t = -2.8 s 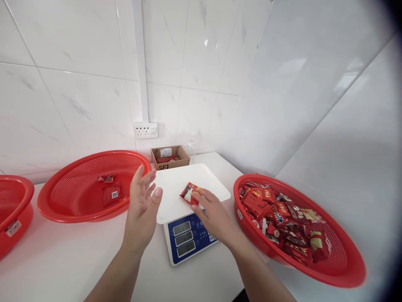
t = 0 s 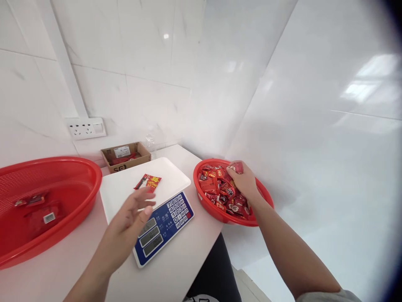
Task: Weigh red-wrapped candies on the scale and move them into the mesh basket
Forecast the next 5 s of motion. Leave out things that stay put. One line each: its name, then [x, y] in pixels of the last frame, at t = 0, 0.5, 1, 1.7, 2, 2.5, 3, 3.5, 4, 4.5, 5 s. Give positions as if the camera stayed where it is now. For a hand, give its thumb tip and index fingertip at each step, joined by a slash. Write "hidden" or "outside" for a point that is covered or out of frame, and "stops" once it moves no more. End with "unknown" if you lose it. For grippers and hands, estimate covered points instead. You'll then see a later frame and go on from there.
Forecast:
red candy packet with gold print: [236, 169] [152, 203] [133, 201] [137, 197] stops
red candy packet with round white emblem: [237, 167] [170, 182] [163, 184] [167, 184] [152, 194] [151, 200] [153, 200] [154, 199] [152, 198] [154, 196] [150, 196]
dark red candy packet with white label: [237, 169] [159, 213] [157, 194] [156, 195] hidden hidden hidden [161, 189] [160, 188] [162, 186] [159, 191]
left hand: [151, 204]/[151, 189] [153, 203]/[154, 197] [132, 198]/[131, 184] [144, 208]/[146, 201] [144, 209]/[145, 203] [151, 215]/[152, 203] [156, 219]/[157, 201] [156, 218]/[156, 201] [155, 215]/[153, 203] [159, 221]/[158, 205] [158, 219]/[155, 205]
right hand: [228, 168]/[228, 167] [157, 183]/[161, 180] [156, 188]/[156, 181] [165, 186]/[160, 178] [152, 196]/[145, 187] [159, 200]/[150, 202] [165, 196]/[153, 194] [166, 194]/[160, 189] [160, 195]/[153, 194] [162, 192]/[159, 196] [157, 198]/[148, 194]

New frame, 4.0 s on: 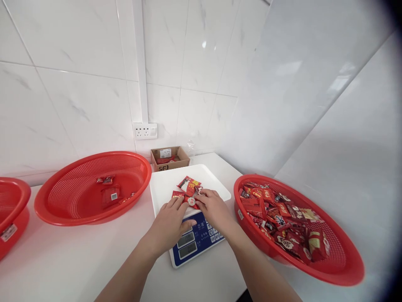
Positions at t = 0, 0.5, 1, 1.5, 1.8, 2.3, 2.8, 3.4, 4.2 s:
right hand: [199, 200]/[191, 197] [201, 199]/[197, 201] [196, 203]/[188, 197] [204, 200]/[192, 193] [203, 194]/[193, 185] [190, 199]/[188, 190] [205, 199]/[195, 194] [207, 260]/[203, 264] [206, 260]/[200, 260]

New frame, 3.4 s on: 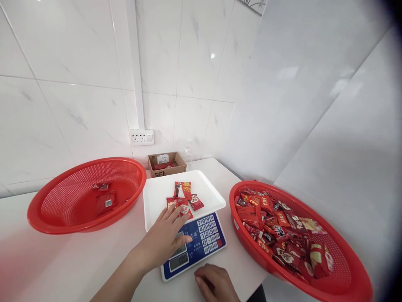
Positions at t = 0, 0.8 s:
left hand: [191, 236]/[191, 215] [267, 231]/[271, 232]

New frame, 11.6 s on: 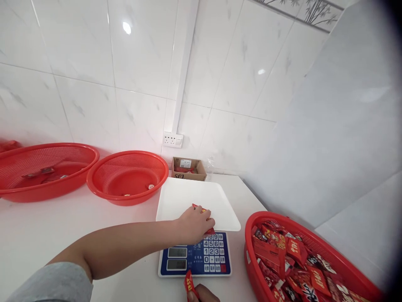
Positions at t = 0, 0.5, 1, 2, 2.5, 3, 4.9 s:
red, yellow and white snack packet: [199, 210] [169, 198] [139, 187] stops
small red candy with gold lettering: hidden hidden [196, 266] [196, 198] stops
left hand: [211, 238]/[211, 225] [166, 177]/[165, 171] [173, 195]/[170, 174] [166, 201]/[166, 187] [183, 197]/[181, 188] [184, 200]/[183, 191] [134, 163]/[150, 165]

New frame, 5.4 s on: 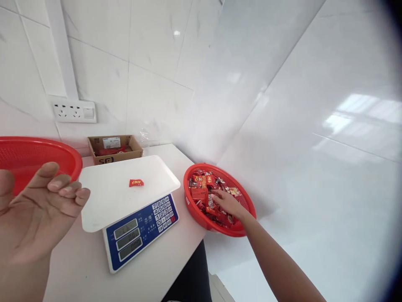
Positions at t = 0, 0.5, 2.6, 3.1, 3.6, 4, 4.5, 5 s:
red, yellow and white snack packet: hidden [204, 182] [145, 183] stops
right hand: [210, 194]/[209, 191] [209, 183]/[206, 182] [222, 210]/[212, 212] [214, 214]/[207, 200] [209, 216]/[202, 202] [219, 204]/[212, 197] [206, 212]/[199, 199] [213, 204]/[209, 200]

